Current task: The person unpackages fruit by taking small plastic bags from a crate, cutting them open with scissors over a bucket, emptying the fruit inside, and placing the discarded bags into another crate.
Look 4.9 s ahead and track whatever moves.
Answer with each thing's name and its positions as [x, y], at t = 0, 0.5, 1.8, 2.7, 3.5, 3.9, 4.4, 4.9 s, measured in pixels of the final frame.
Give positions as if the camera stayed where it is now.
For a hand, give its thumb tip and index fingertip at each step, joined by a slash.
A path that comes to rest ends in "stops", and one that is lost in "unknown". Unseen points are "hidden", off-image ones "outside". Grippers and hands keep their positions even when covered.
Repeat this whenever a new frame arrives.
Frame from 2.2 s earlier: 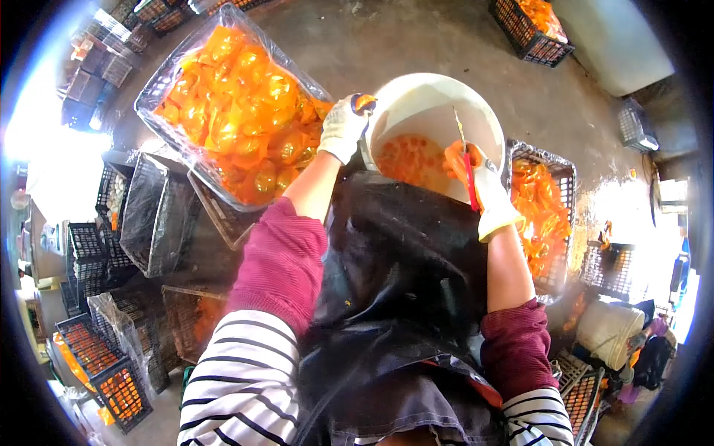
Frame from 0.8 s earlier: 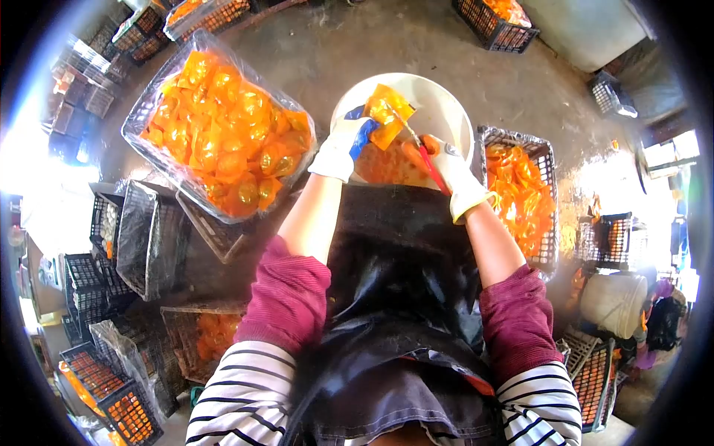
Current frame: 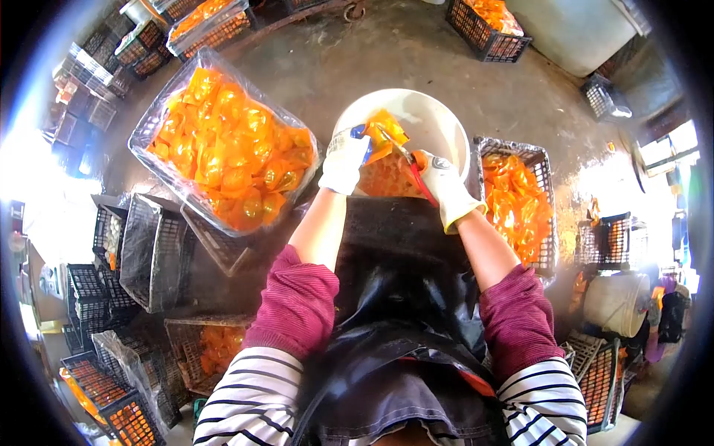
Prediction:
red-handled scissors: [409, 161] [416, 152] [414, 158] [470, 166] [460, 158] stops
left hand: [367, 139]/[365, 130] [379, 135]/[379, 128] [383, 129]/[378, 126] [259, 186]/[234, 163] [225, 145]/[230, 147] [195, 170]/[209, 161] [274, 183]/[265, 157] [213, 154]/[222, 148]
right hand: [406, 167]/[410, 162] [415, 153]/[405, 154] [407, 160]/[403, 158] [493, 145]/[466, 136] [466, 134]/[444, 134] [458, 138]/[439, 141] [451, 136]/[433, 138] [450, 141]/[435, 144]

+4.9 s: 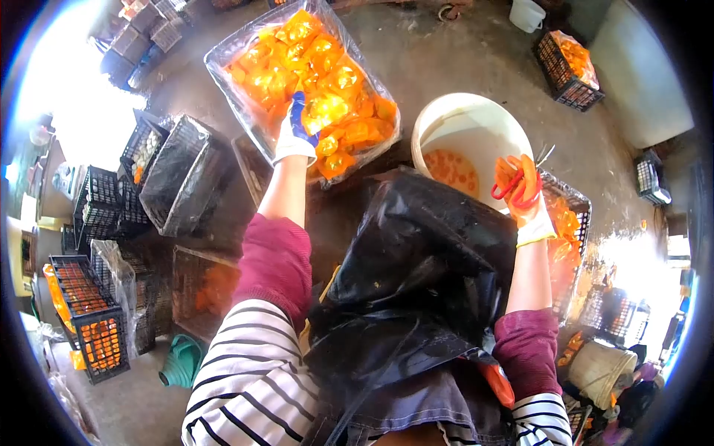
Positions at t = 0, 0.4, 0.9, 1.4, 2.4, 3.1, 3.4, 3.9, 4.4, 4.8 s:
red-handled scissors: [527, 181] [526, 178] [518, 171] [511, 168] [501, 173] [493, 173] [491, 170] [496, 169] [487, 172] [497, 170]
small orange plastic fruit bag: hidden hidden hidden hidden [423, 105] [474, 128] [478, 137] [488, 137] [481, 146] [493, 138]
left hand: [298, 94]/[306, 92] [312, 79]/[311, 71] [266, 66]/[275, 65] [305, 97]/[291, 78] [439, 107]/[427, 101] [471, 122]/[472, 113] [471, 144]/[471, 129] [480, 153]/[478, 142] [456, 139]/[455, 135] [479, 131]/[481, 129]
right hand: [528, 161]/[512, 160] [524, 162]/[510, 160] [513, 161]/[504, 161] [512, 162]/[499, 160] [499, 165]/[491, 161] [484, 176]/[483, 172] [489, 173]/[485, 170] [494, 166]/[488, 164] [489, 172]/[485, 166] [499, 169]/[489, 160]

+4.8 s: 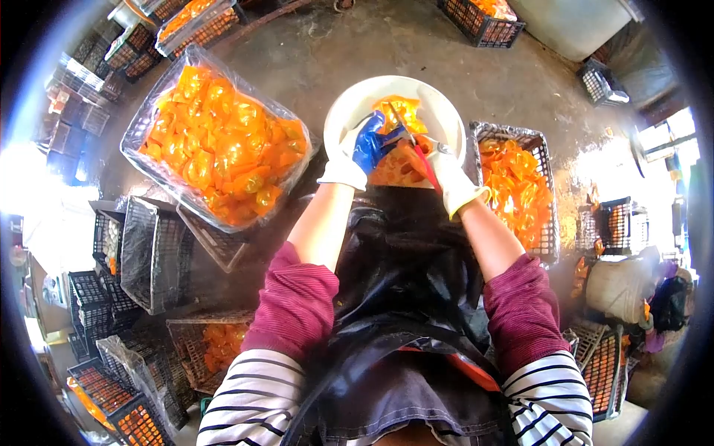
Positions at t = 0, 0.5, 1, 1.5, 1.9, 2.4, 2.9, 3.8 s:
red-handled scissors: [416, 146] [410, 153] [429, 146] [472, 149] [447, 139] [446, 140] [423, 154] [413, 154]
small orange plastic fruit bag: [399, 116] [388, 118] [414, 105] hidden hidden hidden hidden hidden
small orange plastic fruit bag: hidden hidden hidden hidden hidden [230, 154] [354, 117] [374, 114]
left hand: [381, 116]/[385, 112] [375, 116]/[373, 112] [330, 116]/[334, 111] [235, 169]/[225, 163] [273, 180]/[257, 162] [229, 149]/[230, 146] [348, 102]/[353, 101] [370, 129]/[368, 115]
right hand: [417, 144]/[405, 140] [407, 159]/[401, 154] [427, 140]/[416, 137] [487, 123]/[461, 118] [446, 116]/[427, 118] [439, 127]/[425, 129] [411, 154]/[408, 145] [406, 158]/[406, 153]

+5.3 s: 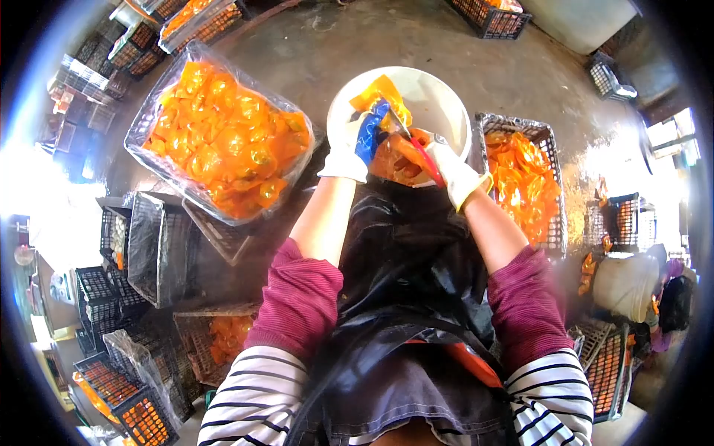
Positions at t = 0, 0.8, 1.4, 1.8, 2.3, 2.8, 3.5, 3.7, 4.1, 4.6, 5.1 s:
red-handled scissors: [412, 140] [451, 135] [469, 135] [461, 130] [464, 131] [459, 128] [442, 143] [417, 151] [406, 142] stops
small orange plastic fruit bag: [383, 103] [443, 80] hidden hidden hidden hidden hidden hidden hidden hidden hidden
small orange plastic fruit bag: hidden hidden hidden hidden hidden [269, 125] [339, 108] [343, 107] [363, 95] [369, 100] [381, 100]
left hand: [384, 105]/[383, 101] [335, 112]/[334, 98] [233, 139]/[212, 130] [229, 143]/[220, 139] [232, 114]/[203, 105] [277, 125]/[260, 120] [321, 92]/[338, 91] [320, 95]/[334, 94] [343, 81]/[358, 78] [355, 92]/[360, 88] [374, 105]/[369, 93]
right hand: [414, 137]/[398, 136] [440, 113]/[433, 110] [491, 109]/[461, 102] [476, 104]/[450, 100] [475, 108]/[453, 107] [463, 101]/[445, 105] [430, 129]/[426, 122] [407, 152]/[407, 139] [397, 147]/[395, 140] [397, 146]/[400, 138] [400, 142]/[402, 136]

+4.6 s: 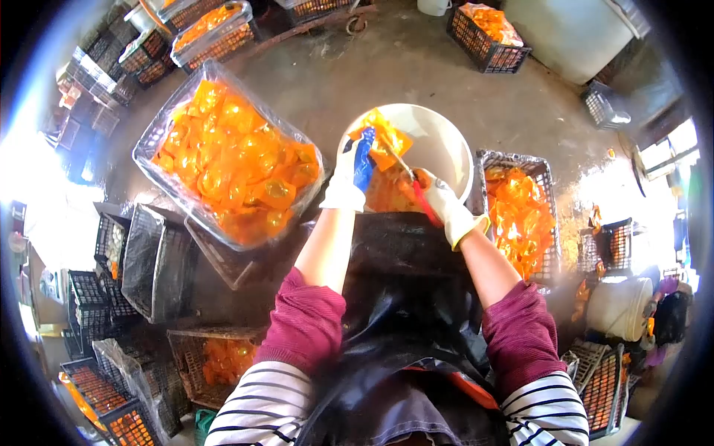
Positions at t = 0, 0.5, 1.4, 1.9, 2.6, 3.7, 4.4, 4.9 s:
red-handled scissors: [413, 181] [416, 177] [417, 176] [425, 166] [484, 183] [461, 175] [450, 166] [441, 184]
small orange plastic fruit bag: [382, 138] [392, 138] [398, 140] [408, 131] hidden hidden hidden hidden
small orange plastic fruit bag: hidden hidden hidden hidden hidden hidden [211, 178] [335, 134]
left hand: [369, 130]/[373, 125] [385, 142]/[381, 131] [387, 143]/[386, 136] [410, 148]/[402, 146] [256, 170]/[228, 163] [185, 150]/[191, 140] [200, 171]/[202, 167] [331, 126]/[340, 124]
right hand: [405, 183]/[407, 175] [408, 179]/[410, 173] [407, 179]/[405, 176] [426, 169]/[421, 165] [508, 167]/[480, 154] [467, 156]/[446, 154] [447, 152]/[432, 153] [431, 170]/[425, 165]

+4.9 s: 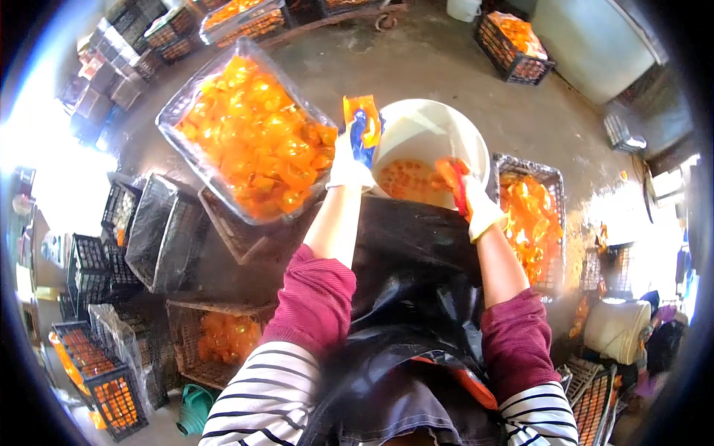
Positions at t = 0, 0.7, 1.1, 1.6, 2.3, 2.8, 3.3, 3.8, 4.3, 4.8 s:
red-handled scissors: [459, 178] [442, 164] [429, 168] [432, 165] [434, 169] [433, 167] [437, 168] [439, 164] [440, 161] [504, 186]
small orange plastic fruit bag: [361, 118] [385, 122] [397, 120] [411, 127] [418, 137] [415, 135] [419, 136] [423, 138] [425, 132] hidden
left hand: [359, 110]/[367, 110] [380, 125]/[383, 121] [392, 125]/[395, 121] [401, 130]/[399, 120] [413, 154]/[412, 141] [410, 140]/[409, 135] [417, 140]/[420, 139] [423, 151]/[414, 135] [418, 156]/[408, 133] [351, 127]/[339, 114]
right hand: [450, 163]/[444, 158] [430, 166]/[431, 156] [426, 166]/[421, 161] [421, 168]/[422, 167] [431, 172]/[426, 166] [424, 171]/[422, 168] [438, 166]/[436, 167] [437, 167]/[436, 162] [443, 161]/[443, 154] [523, 169]/[500, 157]

